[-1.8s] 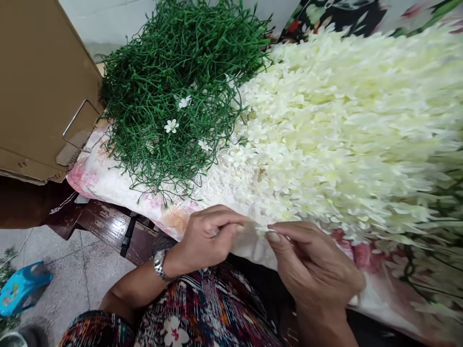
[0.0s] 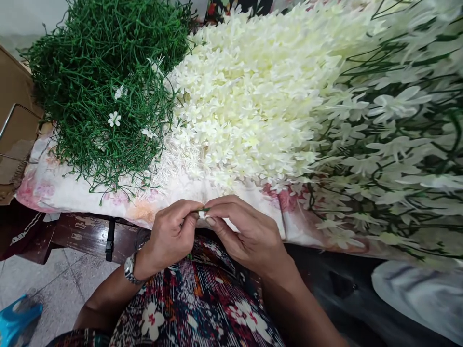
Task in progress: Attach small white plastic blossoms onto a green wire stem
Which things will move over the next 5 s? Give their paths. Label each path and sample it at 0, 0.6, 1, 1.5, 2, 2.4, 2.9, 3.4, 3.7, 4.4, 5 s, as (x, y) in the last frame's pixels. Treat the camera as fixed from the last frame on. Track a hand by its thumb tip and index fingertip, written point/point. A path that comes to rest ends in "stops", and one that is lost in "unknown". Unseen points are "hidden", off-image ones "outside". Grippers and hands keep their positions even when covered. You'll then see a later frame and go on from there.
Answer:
green forked wire stem: (198, 213) (197, 217) (196, 218) (198, 220) (197, 219) (193, 216) (197, 219) (198, 219) (195, 218) (180, 204) (181, 206)
small white plastic blossom: (203, 214) (206, 215) (202, 215) (203, 216) (199, 214) (199, 214) (204, 219) (203, 218) (200, 216) (186, 211) (190, 205)
left hand: (194, 215)/(208, 210) (197, 219)/(203, 218) (195, 220)/(204, 221) (197, 223)/(202, 229) (195, 220)/(199, 229) (194, 218)/(199, 222) (195, 220)/(203, 220) (195, 218)/(203, 221) (194, 217)/(200, 223) (182, 205)/(185, 205) (186, 208)/(187, 205)
right hand: (212, 220)/(205, 219) (212, 223)/(211, 221) (210, 223)/(206, 220) (206, 222)/(205, 222) (202, 222)/(200, 222) (201, 225)/(199, 211) (210, 225)/(202, 220) (208, 222)/(203, 221) (205, 218)/(202, 219) (204, 239)/(200, 219) (218, 227)/(218, 208)

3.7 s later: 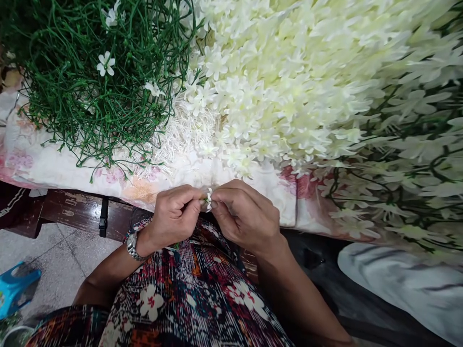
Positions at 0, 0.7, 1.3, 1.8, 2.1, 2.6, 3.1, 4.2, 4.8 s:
green forked wire stem: (203, 201) (187, 184) (190, 188) (210, 193) (210, 193) (195, 203) (192, 202) (190, 184) (146, 184)
small white plastic blossom: (209, 200) (194, 194) (202, 187) (216, 195) (216, 193) (191, 180) (175, 202) (157, 181) (116, 190)
small white plastic blossom: hidden hidden hidden hidden hidden hidden hidden (199, 188) (160, 183)
left hand: (201, 200)/(207, 207) (190, 187)/(192, 186) (196, 190)/(199, 186) (204, 198)/(217, 197) (205, 197)/(217, 196) (190, 184)/(187, 180) (208, 207)/(211, 206) (201, 187)/(193, 182) (152, 184)/(147, 175)
right hand: (214, 202)/(212, 203) (214, 226)/(216, 205) (237, 215)/(248, 193) (224, 199)/(222, 199) (224, 195)/(221, 195) (203, 218)/(199, 216) (208, 220)/(195, 210) (213, 200)/(205, 193) (203, 171)/(196, 173)

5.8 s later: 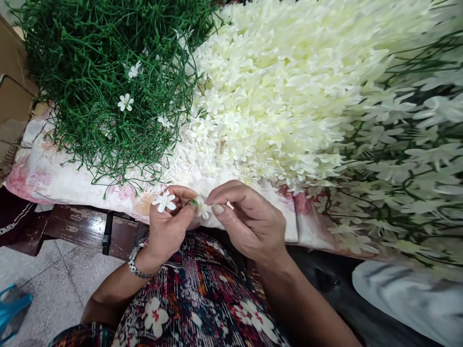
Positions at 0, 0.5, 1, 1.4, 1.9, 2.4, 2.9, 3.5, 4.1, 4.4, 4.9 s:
green forked wire stem: (192, 202) (211, 205) (210, 206) (214, 208) (215, 215) (211, 217) (219, 219) (219, 224) (218, 223) stops
small white plastic blossom: (164, 201) (181, 200) (180, 202) (184, 202) (186, 206) (180, 209) (188, 213) (197, 226) (202, 227) stops
small white plastic blossom: (203, 207) (223, 212) (223, 213) (226, 216) (223, 217) (219, 218) (226, 219) (232, 225) (228, 225) (226, 223) (224, 223)
left hand: (197, 204)/(196, 197) (223, 209)/(215, 204) (223, 211)/(215, 207) (223, 210)/(217, 208) (231, 217)/(218, 214) (222, 217)/(212, 217) (220, 219)/(219, 219) (217, 224)/(223, 227) (215, 225)/(221, 229) (214, 224)/(219, 230) (213, 223)/(216, 231)
right hand: (214, 209)/(213, 209) (231, 210)/(230, 210) (231, 213)/(229, 212) (235, 214)/(235, 213) (227, 221)/(228, 219) (214, 234)/(221, 202) (227, 224)/(225, 222) (235, 229)/(236, 227) (229, 227)/(228, 227) (227, 226)/(226, 225) (224, 225)/(222, 225)

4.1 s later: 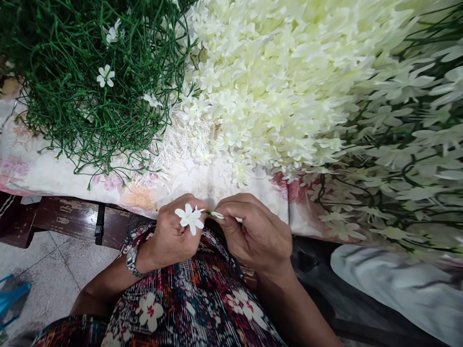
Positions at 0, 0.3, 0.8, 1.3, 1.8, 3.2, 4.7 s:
green forked wire stem: (207, 213) (205, 211) (204, 212) (200, 212) (206, 212) (205, 212) (198, 206)
small white plastic blossom: (190, 218) (190, 214) (189, 214) (178, 210) (183, 214) (197, 219) (178, 206)
small white plastic blossom: (217, 215) (215, 213) (213, 213) (211, 212) (215, 214) (209, 211) (209, 206)
right hand: (217, 217)/(216, 218) (216, 216)/(214, 216) (212, 216)/(210, 216) (211, 222)/(210, 209) (221, 218)/(215, 215) (214, 213)/(212, 215) (221, 217)/(216, 210)

